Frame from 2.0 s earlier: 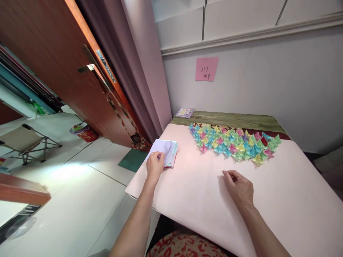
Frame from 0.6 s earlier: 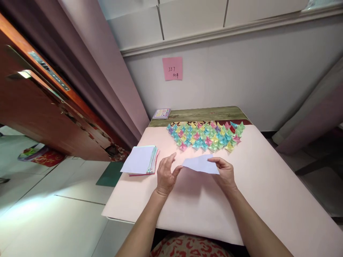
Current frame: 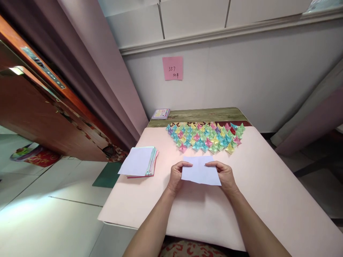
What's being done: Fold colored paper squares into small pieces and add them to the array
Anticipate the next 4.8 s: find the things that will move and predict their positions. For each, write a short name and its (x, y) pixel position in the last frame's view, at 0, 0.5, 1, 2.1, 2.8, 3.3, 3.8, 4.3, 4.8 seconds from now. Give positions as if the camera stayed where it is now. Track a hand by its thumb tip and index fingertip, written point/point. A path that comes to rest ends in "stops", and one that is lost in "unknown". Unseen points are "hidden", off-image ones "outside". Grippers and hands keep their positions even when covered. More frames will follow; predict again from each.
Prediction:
lavender paper square: (200, 171) (200, 172) (195, 154) (195, 161) (199, 163) (190, 163) (193, 161) (195, 164) (198, 169)
left hand: (194, 171)/(191, 166) (194, 174)/(193, 169) (194, 176)/(191, 156) (190, 165)/(190, 165) (201, 165)/(199, 165) (194, 167)/(193, 166) (198, 168)/(200, 168) (202, 171)/(201, 171) (194, 164)/(193, 164)
right hand: (207, 171)/(207, 165) (207, 171)/(207, 169) (219, 159)/(210, 154) (207, 166)/(210, 165) (207, 166)/(208, 162) (205, 172)/(203, 159) (206, 168)/(208, 169) (205, 170)/(203, 171) (203, 173)/(203, 175)

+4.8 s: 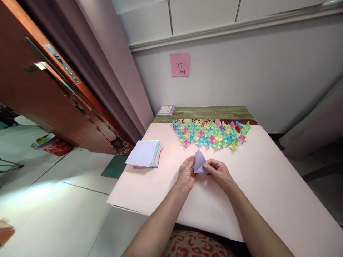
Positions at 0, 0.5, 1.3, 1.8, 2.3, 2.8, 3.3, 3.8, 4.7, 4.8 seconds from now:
lavender paper square: (200, 163) (201, 159) (211, 177) (199, 156) (203, 157) (203, 159) (203, 160) (202, 160) stops
left hand: (196, 157)/(196, 158) (202, 163)/(200, 163) (210, 174)/(205, 177) (197, 157)/(196, 161) (200, 161)/(200, 163) (199, 162)/(199, 164) (200, 163)/(199, 167) (197, 162)/(196, 167) (196, 164)/(195, 167) (196, 165)/(195, 167)
right hand: (205, 166)/(204, 168) (204, 163)/(204, 163) (210, 161)/(210, 165) (209, 160)/(206, 159) (206, 163)/(209, 154) (204, 166)/(207, 156) (204, 167)/(205, 153) (203, 169)/(203, 154) (202, 171)/(204, 157) (201, 174)/(203, 159)

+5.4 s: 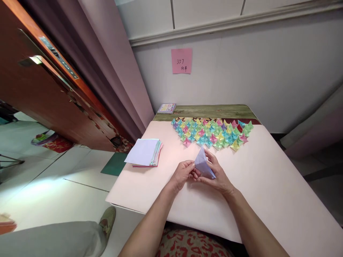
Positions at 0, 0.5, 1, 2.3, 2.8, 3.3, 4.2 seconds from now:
left hand: (198, 164)/(198, 168) (201, 171)/(200, 177) (205, 165)/(204, 167) (203, 168)/(201, 167) (197, 161)/(200, 166) (204, 168)/(201, 166) (202, 170)/(198, 170)
right hand: (198, 179)/(197, 167) (202, 169)/(204, 164) (206, 164)/(209, 171) (205, 168)/(202, 166) (204, 168)/(200, 167) (203, 167)/(203, 160) (202, 168)/(201, 168)

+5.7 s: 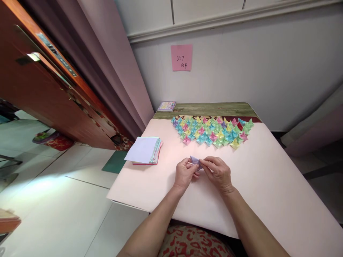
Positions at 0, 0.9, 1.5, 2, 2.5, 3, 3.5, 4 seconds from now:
lavender paper square: (196, 162) (203, 169) (203, 168) (201, 166) (200, 162) (199, 164) stops
left hand: (201, 164)/(197, 164) (200, 169)/(200, 169) (201, 170)/(202, 172) (201, 167)/(199, 168) (203, 165)/(198, 164) (206, 169)/(202, 169) stops
right hand: (204, 164)/(200, 162) (204, 166)/(206, 171) (205, 165)/(205, 171) (205, 165)/(205, 168) (204, 164)/(206, 156) (203, 165)/(201, 158) (202, 168)/(199, 163) (201, 169)/(198, 163)

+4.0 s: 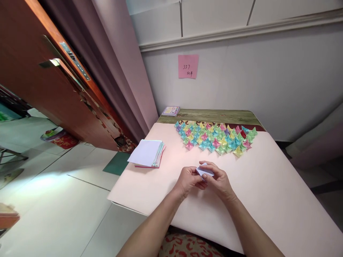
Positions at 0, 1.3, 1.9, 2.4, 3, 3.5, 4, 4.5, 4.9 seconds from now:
left hand: (210, 178)/(208, 176) (205, 171)/(203, 166) (207, 167)/(203, 163) (204, 167)/(202, 171) (203, 167)/(201, 169) (206, 169)/(204, 169) (205, 168)/(204, 173) (203, 169)/(198, 162) (207, 172)/(203, 174)
right hand: (204, 175)/(201, 169) (207, 169)/(205, 167) (208, 167)/(209, 165) (207, 168)/(207, 171) (210, 166)/(210, 168) (209, 167)/(209, 168) (209, 167)/(204, 166) (205, 171)/(204, 169) (205, 170)/(205, 169)

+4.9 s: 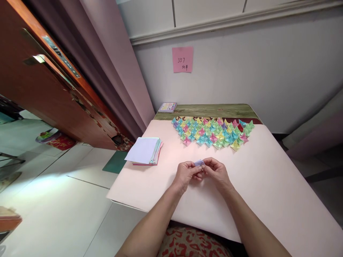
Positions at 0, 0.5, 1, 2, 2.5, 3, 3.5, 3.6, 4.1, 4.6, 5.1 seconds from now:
lavender paper square: (199, 164) (201, 166) (201, 161) (200, 161) (195, 164) (192, 168) (193, 163) (197, 162) (201, 163) stops
left hand: (204, 167)/(200, 170) (205, 167)/(203, 170) (205, 164)/(205, 166) (202, 163)/(199, 164) (198, 162)/(193, 167) unknown
right hand: (202, 165)/(202, 164) (203, 164)/(202, 163) (207, 166)/(202, 163) (203, 163)/(200, 163) (197, 165)/(195, 167) (195, 166)/(193, 169) (198, 163)/(197, 168) (199, 162)/(199, 169) (212, 159)/(210, 154) (212, 160)/(212, 158) (208, 163)/(207, 165)

